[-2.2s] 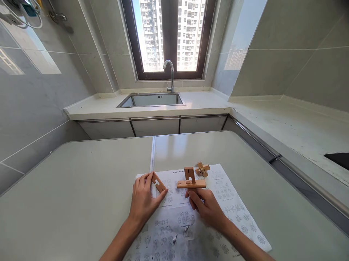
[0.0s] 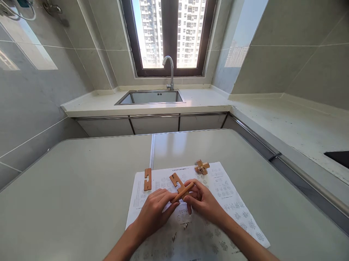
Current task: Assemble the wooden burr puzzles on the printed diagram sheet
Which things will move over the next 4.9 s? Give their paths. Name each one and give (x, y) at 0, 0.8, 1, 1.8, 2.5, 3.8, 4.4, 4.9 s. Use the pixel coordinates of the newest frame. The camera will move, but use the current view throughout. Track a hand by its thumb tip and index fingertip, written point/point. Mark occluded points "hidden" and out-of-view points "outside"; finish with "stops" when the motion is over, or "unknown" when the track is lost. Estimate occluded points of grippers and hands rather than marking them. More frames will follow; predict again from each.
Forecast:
brown wooden slat with side-opening slot: (178, 184) (180, 195) (180, 195) (181, 193) (174, 194) (180, 191) (164, 182) (153, 176)
brown wooden slat with closed oval slot: (183, 192) (185, 200) (185, 199) (195, 196) (186, 198) (180, 204) (173, 182) (160, 176)
left hand: (176, 202)/(179, 201) (173, 197)/(182, 191) (173, 196)/(181, 190) (173, 195)/(178, 191) (172, 194)/(169, 201) (181, 219)/(187, 195) (172, 199)/(180, 186) (162, 188)/(166, 178)
right hand: (184, 197)/(184, 188) (189, 195)/(186, 197) (190, 195)/(186, 196) (195, 186)/(193, 190) (185, 189)/(187, 190) (187, 189)/(186, 190) (189, 189)/(186, 185) (189, 191)/(186, 188)

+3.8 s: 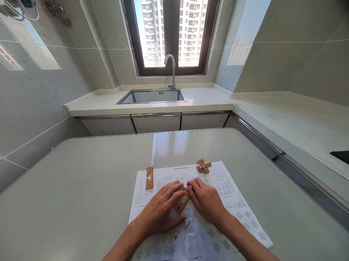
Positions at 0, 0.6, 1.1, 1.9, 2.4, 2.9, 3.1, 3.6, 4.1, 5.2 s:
brown wooden slat with side-opening slot: (182, 189) (166, 180) (155, 174) (150, 183) stops
brown wooden slat with closed oval slot: (182, 202) (175, 180) (161, 175) (158, 179) stops
left hand: (183, 217)/(189, 193) (174, 197)/(182, 184) (164, 186)/(167, 176) (177, 205)/(187, 195) (178, 204)/(187, 193) (179, 203)/(187, 192) (177, 202)/(186, 191) (178, 202)/(186, 194) stops
right hand: (189, 187)/(187, 188) (191, 187)/(187, 183) (191, 189)/(188, 186) (191, 189)/(186, 186) (191, 190)/(187, 188) (191, 189)/(187, 188) (192, 188)/(188, 184) (202, 179)/(199, 169) (200, 181)/(197, 168) (203, 176)/(199, 170)

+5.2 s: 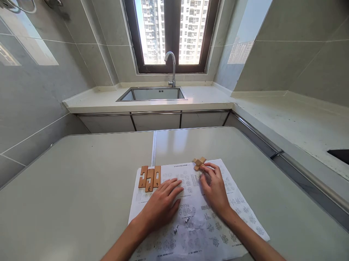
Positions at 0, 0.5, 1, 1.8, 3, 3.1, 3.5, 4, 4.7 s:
pale notched wooden block: (199, 164) (188, 171) (181, 184) (178, 193) (181, 205) (180, 205) (182, 203) (182, 203) (180, 201)
pale notched wooden block: (202, 161) (184, 170) (175, 185) (173, 193) (176, 201) stops
pale wooden block with narrow groove: (197, 167) (189, 174) (183, 185) (181, 189) (184, 202) (184, 202) (185, 200) (184, 197) (180, 192)
left hand: (177, 199)/(185, 191) (179, 198)/(184, 183) (182, 195)/(181, 178) (185, 206)/(181, 178) (189, 231)/(188, 193) (189, 230)/(187, 192) (190, 226)/(183, 189) (191, 223)/(182, 189) (190, 214)/(181, 188)
right hand: (203, 174)/(198, 168) (195, 176)/(192, 175) (188, 188)/(190, 186) (184, 200)/(184, 196) (182, 213)/(180, 216) (181, 211)/(178, 212) (187, 202)/(185, 202) (186, 202)/(185, 200) (181, 200)/(178, 194)

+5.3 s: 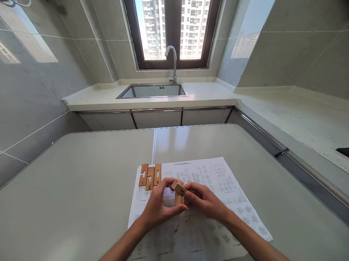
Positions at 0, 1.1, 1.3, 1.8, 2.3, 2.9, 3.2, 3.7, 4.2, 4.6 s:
pale notched wooden block: (178, 199) (176, 190) (176, 189) (175, 185) (173, 181) (171, 180) (171, 179) (170, 174) stops
pale notched wooden block: (184, 201) (182, 188) (182, 188) (180, 184) (178, 181) (176, 179) (176, 179) (174, 174) stops
pale wooden block with narrow groove: (179, 189) (182, 180) (183, 180) (190, 178) (185, 180) (181, 177) (181, 178) (180, 176) (180, 175) (178, 174)
left hand: (189, 208)/(180, 186) (184, 197)/(176, 180) (183, 196)/(175, 181) (179, 192)/(175, 175) (175, 188)/(172, 174) (175, 188)/(171, 176) (174, 185)/(172, 179) (182, 199)/(188, 196) stops
right hand: (185, 192)/(181, 196) (188, 184)/(185, 187) (188, 185)/(184, 187) (191, 181)/(196, 186) (186, 187)/(188, 186) (187, 190)/(181, 177) (188, 189)/(183, 181) (188, 189)/(181, 181) (189, 188)/(181, 182) (188, 189)/(178, 180)

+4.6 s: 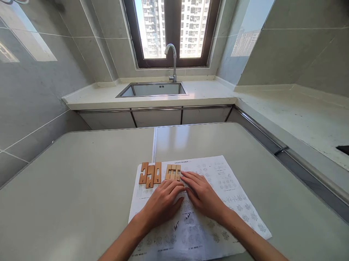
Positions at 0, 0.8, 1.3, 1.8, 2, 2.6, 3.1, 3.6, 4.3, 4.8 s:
brown wooden slat with C-shaped notch: (143, 173) (143, 173) (143, 173) (143, 173) (143, 173) (143, 173) hidden hidden hidden (141, 166)
brown wooden slat with side-opening slot: (151, 176) (151, 176) (151, 176) (151, 176) (151, 176) (151, 176) (154, 173) (153, 174) (150, 172) (146, 171)
left hand: (180, 196)/(188, 192) (178, 194)/(186, 185) (178, 193)/(185, 184) (178, 193)/(184, 183) (178, 193)/(184, 181) (169, 181)/(174, 178) (166, 177)/(155, 161) (163, 177)/(157, 163) (154, 173)/(150, 162) (154, 172)/(139, 165)

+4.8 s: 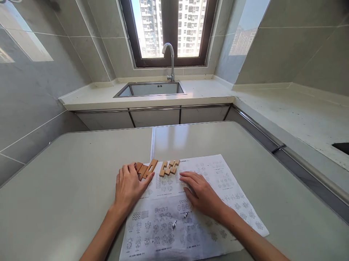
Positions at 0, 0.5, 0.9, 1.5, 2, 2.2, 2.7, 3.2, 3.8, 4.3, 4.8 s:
brown wooden slat with C-shaped notch: (138, 167) (138, 167) (136, 165) (133, 164) (133, 166) (132, 167) (132, 168) hidden hidden hidden (150, 167)
brown wooden slat with side-opening slot: (142, 171) (143, 171) (141, 169) (139, 165) (139, 165) (136, 167) (137, 169) (139, 168) (137, 167) (141, 167) (153, 169)
brown wooden slat with closed oval slot: (151, 168) (151, 168) (146, 166) (144, 170) (144, 171) (142, 170) (143, 171) (144, 170) (145, 171) (145, 171) (155, 172)
left hand: (152, 172)/(137, 165) (151, 171)/(136, 163) (145, 170)/(141, 166) (143, 175)/(138, 177) (146, 172)/(139, 164) (146, 171)/(132, 164) (148, 173)/(134, 167) (148, 171)/(138, 168) (148, 172)/(139, 175) (147, 172)/(140, 176) (159, 172)/(152, 172)

